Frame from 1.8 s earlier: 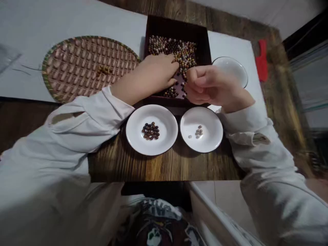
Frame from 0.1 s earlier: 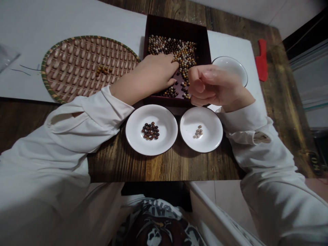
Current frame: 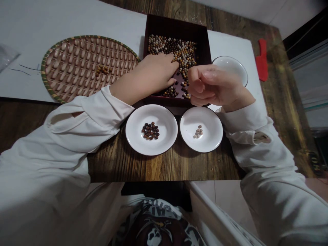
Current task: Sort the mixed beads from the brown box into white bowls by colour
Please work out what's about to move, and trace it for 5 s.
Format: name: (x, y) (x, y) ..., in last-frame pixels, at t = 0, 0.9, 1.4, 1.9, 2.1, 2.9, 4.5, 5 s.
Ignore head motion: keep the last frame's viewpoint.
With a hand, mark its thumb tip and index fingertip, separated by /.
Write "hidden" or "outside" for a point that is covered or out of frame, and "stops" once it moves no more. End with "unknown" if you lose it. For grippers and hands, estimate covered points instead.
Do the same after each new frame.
left hand: (177, 77)/(179, 77) (177, 79)/(183, 78) (180, 78)/(183, 77) (180, 80)/(183, 76) (180, 79)/(184, 77) (178, 80)/(181, 75) (179, 89)/(181, 79) unknown
right hand: (207, 69)/(203, 89) (206, 76)/(199, 93) (209, 73)/(200, 94) (204, 79)/(196, 95) (203, 80)/(195, 95) (202, 82)/(194, 95) (199, 81)/(191, 92) (199, 76)/(194, 89)

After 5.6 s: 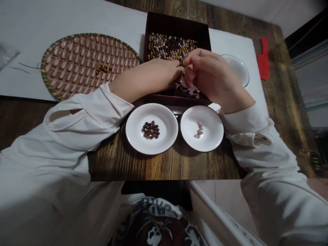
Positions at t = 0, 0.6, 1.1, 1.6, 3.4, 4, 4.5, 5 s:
left hand: (179, 83)/(184, 84) (174, 84)/(179, 83) (171, 88)/(170, 89) (174, 92)/(168, 93) (178, 96)/(172, 96) (178, 94)/(170, 95) (190, 97)/(181, 94) (192, 96)/(187, 93)
right hand: (195, 52)/(190, 63) (177, 80)/(179, 80) (175, 85)/(178, 87) (172, 85)/(177, 88) (185, 71)/(194, 75) (187, 69)/(197, 74) (187, 67)/(192, 72) (187, 67)/(190, 73)

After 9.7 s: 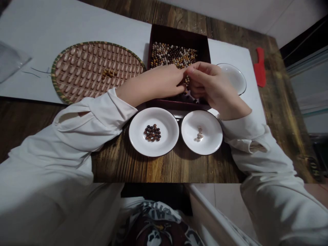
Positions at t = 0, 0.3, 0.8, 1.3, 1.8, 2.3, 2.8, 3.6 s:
left hand: (183, 87)/(184, 84) (184, 79)/(186, 68) (185, 76)/(184, 73) (182, 73)/(179, 71) (167, 64)/(169, 60) (171, 63)/(176, 62) (179, 58)/(173, 60) (172, 61)/(173, 55)
right hand: (186, 68)/(193, 75) (186, 65)/(197, 74) (182, 69)/(193, 83) (180, 70)/(190, 82) (177, 79)/(178, 76) (176, 84)/(177, 86) (174, 85)/(176, 90) (176, 85)/(177, 92)

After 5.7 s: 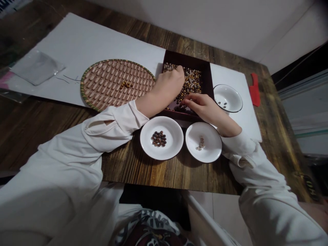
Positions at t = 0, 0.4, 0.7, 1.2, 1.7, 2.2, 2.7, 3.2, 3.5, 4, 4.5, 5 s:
dark brown bead: hidden hidden hidden hidden hidden hidden hidden hidden hidden (181, 108) (185, 112) (182, 119)
right hand: (183, 101)/(184, 108) (183, 101)/(184, 107) (183, 101)/(185, 107) (193, 109)/(184, 102) (194, 110)/(184, 102) (186, 110)/(182, 108) (185, 112)/(182, 111) (182, 107)/(179, 109) (178, 108)/(181, 104) (181, 108)/(185, 105) (182, 110)/(187, 109) (181, 119)/(184, 115)

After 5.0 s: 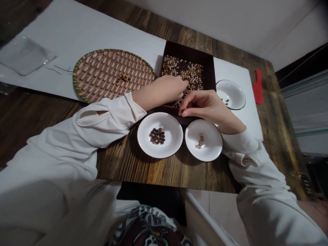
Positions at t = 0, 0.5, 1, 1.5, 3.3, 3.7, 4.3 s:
dark brown bead: (182, 115) (179, 121) (177, 124) hidden hidden hidden hidden
right hand: (181, 115)/(184, 111) (179, 121)/(182, 119) (178, 124)/(179, 123) (179, 127)/(179, 124) (197, 106)/(183, 93) (192, 102)/(184, 94) (188, 89)/(185, 90)

